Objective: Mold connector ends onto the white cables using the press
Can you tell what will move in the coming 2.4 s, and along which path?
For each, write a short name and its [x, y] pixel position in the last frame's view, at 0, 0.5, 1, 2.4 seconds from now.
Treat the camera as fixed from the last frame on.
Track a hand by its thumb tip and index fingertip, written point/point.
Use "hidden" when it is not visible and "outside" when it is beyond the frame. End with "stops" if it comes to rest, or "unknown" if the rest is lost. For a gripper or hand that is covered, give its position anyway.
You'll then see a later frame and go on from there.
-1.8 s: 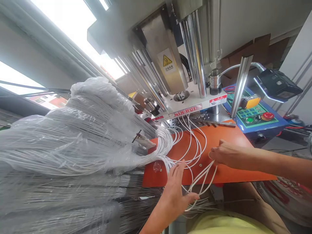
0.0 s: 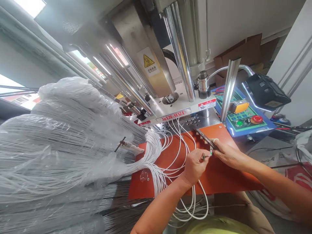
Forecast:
small bunch of white cables: [196, 192] [197, 193] [197, 194] [197, 184]
left hand: [208, 157]/[212, 156] [206, 157]/[211, 156] [206, 160]/[213, 157] [199, 147]/[201, 144]
right hand: [215, 151]/[210, 148] [213, 151]/[209, 147] [212, 153]/[208, 148] [208, 155]/[205, 143]

